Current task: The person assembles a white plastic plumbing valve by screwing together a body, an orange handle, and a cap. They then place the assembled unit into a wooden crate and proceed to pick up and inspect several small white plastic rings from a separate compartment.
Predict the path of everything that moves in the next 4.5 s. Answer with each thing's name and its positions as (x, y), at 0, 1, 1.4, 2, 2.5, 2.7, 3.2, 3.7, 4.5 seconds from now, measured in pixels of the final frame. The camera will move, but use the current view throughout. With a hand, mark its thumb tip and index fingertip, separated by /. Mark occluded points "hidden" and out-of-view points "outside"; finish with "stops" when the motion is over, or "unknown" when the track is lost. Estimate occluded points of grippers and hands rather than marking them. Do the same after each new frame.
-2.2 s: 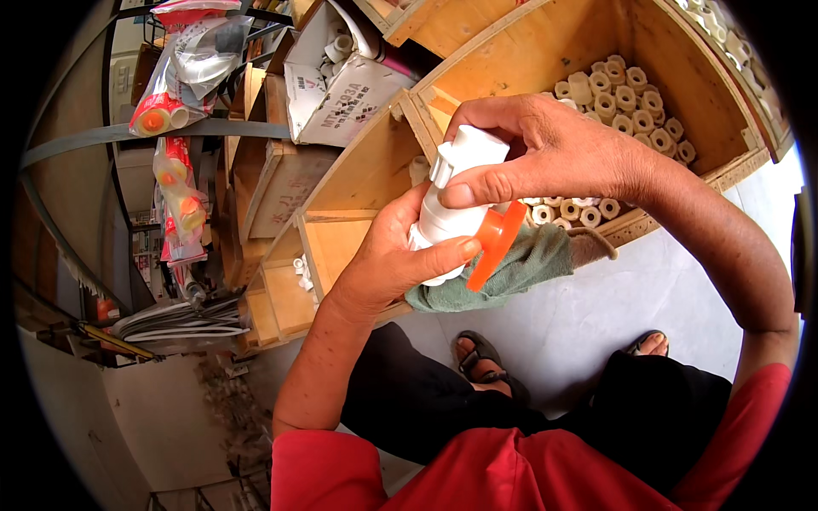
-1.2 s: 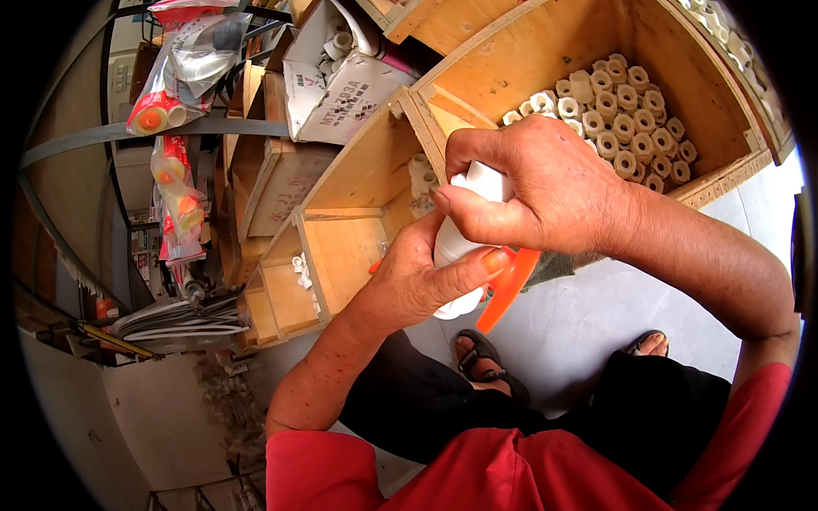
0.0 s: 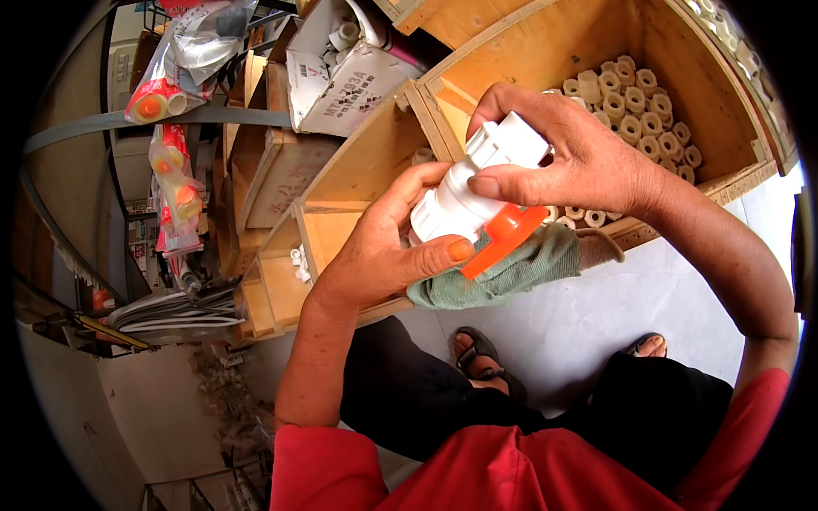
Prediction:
white plastic valve with orange handle: (478, 187) (477, 162) (474, 163) (465, 156) (468, 158) (467, 161) (464, 158) (466, 163) (468, 176)
left hand: (468, 243)/(464, 171) (429, 192)/(441, 156) (440, 197)/(447, 160) (447, 202)/(420, 132) (426, 191)/(432, 146) (441, 207)/(423, 141) (419, 188)/(422, 144) (447, 203)/(427, 147) (474, 209)/(440, 148)
right hand: (483, 188)/(490, 138) (487, 169)/(491, 115) (484, 169)/(487, 116) (477, 160)/(482, 106) (483, 170)/(482, 107) (480, 166)/(483, 112) (477, 163)/(477, 112) (478, 163)/(484, 120) (496, 147)/(478, 140)

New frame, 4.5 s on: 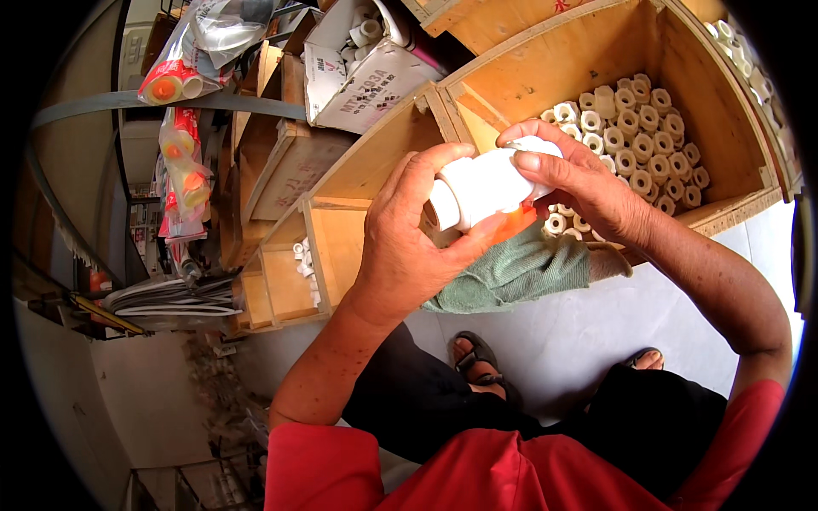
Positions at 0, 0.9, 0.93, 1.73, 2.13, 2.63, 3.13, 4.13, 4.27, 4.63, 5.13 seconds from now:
white plastic valve with orange handle: (491, 184) (483, 193) (478, 191) (371, 168) (406, 185) (426, 173) (439, 172) stops
white plastic valve with orange handle: hidden hidden hidden (392, 264) (392, 264) (392, 264) (392, 264) (404, 266) (405, 265) (403, 259) (404, 243)
left hand: (494, 217)/(466, 154) (503, 229)/(487, 195) (499, 221)/(481, 188) (391, 150)/(399, 146) (428, 165)/(436, 176) (445, 151)/(453, 163) (448, 164)/(450, 171) (399, 268)/(403, 256) (398, 268)/(401, 255) (397, 261)/(398, 252) (429, 180)/(424, 180)
right hand: (522, 158)/(501, 148) (486, 210)/(488, 155) (488, 204)/(485, 145) (509, 197)/(511, 183) (516, 188)/(516, 176) (521, 184)/(522, 174) (523, 183)/(525, 174) stops

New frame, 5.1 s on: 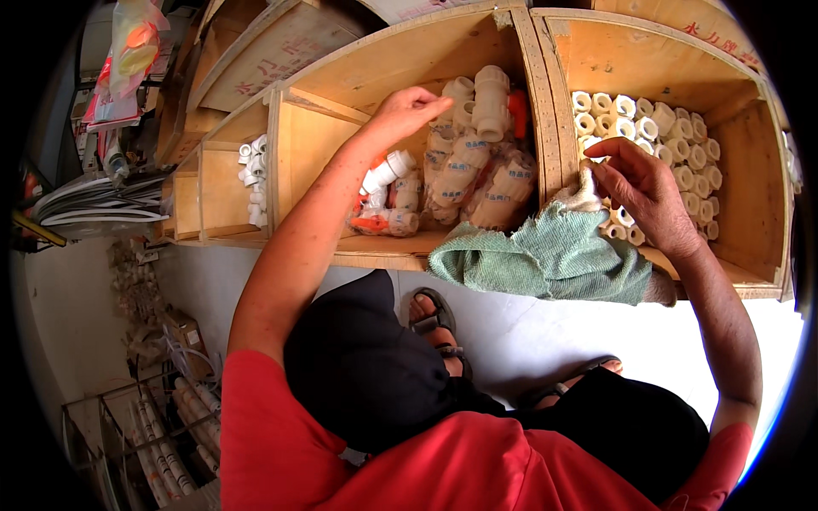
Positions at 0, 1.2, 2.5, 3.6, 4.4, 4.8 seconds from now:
white plastic valve with orange handle: (492, 103) (469, 89) stops
white plastic valve with orange handle: (387, 171) (387, 171) (386, 127) (389, 142) (414, 91) (495, 122)
left hand: (447, 107)/(433, 105) (461, 108)/(458, 95) (375, 142)/(381, 118) (389, 156)/(386, 132) (425, 103)/(402, 80) (471, 135)/(478, 104)

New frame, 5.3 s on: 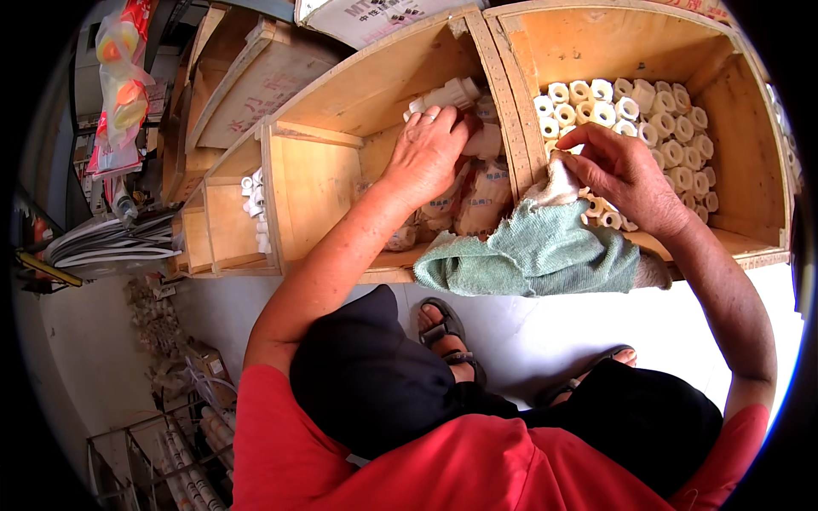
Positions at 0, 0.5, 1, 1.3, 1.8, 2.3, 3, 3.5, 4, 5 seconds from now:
plastic-wrapped white valve: (372, 205) (372, 205) (374, 206) (374, 200) (384, 172) (384, 174) (392, 176) (387, 172) (378, 131) (427, 100)
left hand: (451, 153)/(461, 129) (382, 123)/(377, 116) (370, 213)/(360, 207) (370, 202)/(362, 194) (374, 174)/(371, 166) (380, 187)/(372, 177) (399, 183)/(386, 187) (385, 168)/(381, 181) (355, 128)/(376, 132) (417, 93)/(408, 96)

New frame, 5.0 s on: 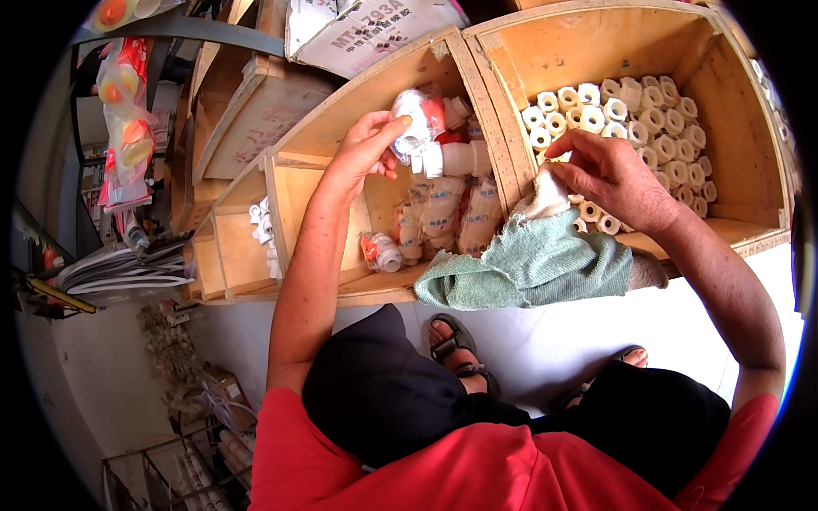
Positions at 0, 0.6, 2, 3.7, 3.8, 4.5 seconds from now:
plastic-wrapped white valve: (415, 124) (427, 118) (456, 115) (461, 121) stops
plastic-wrapped white valve: (409, 233) (409, 233) hidden (404, 203) (404, 204) (392, 189)
left hand: (406, 118)/(400, 121) (447, 124)/(413, 99) (463, 135)/(455, 105) (419, 210)/(394, 187) (419, 213)/(394, 191) (404, 189)/(398, 189)

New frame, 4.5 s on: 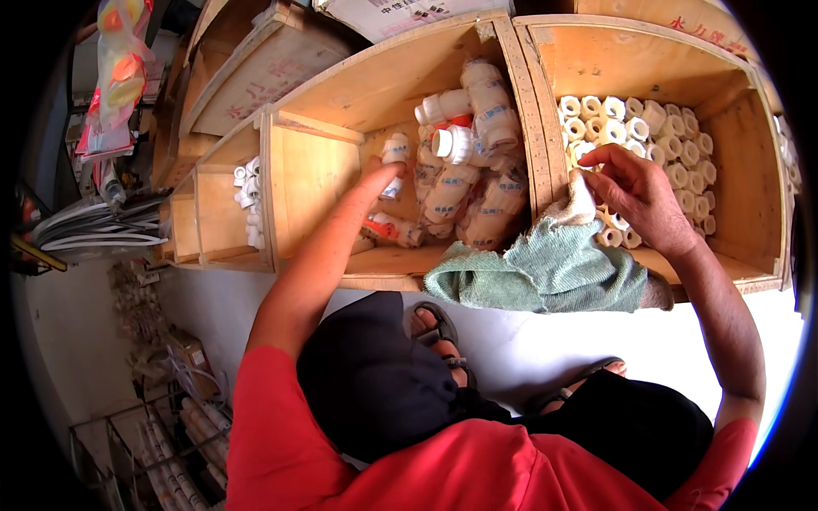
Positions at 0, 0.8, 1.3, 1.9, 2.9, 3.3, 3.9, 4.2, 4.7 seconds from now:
plastic-wrapped white valve: (394, 166) (389, 123) (448, 92) stops
plastic-wrapped white valve: (392, 230) (392, 230) (392, 230) (392, 230) (392, 234) (383, 202) (397, 218) stops
left hand: (405, 168)/(396, 167) (374, 117)/(399, 115) (451, 92)/(442, 104) (385, 166)/(383, 163) (390, 231)/(398, 219) (378, 199)/(381, 183) (396, 215)/(396, 191) (400, 226)/(399, 199) (397, 223)/(395, 199)

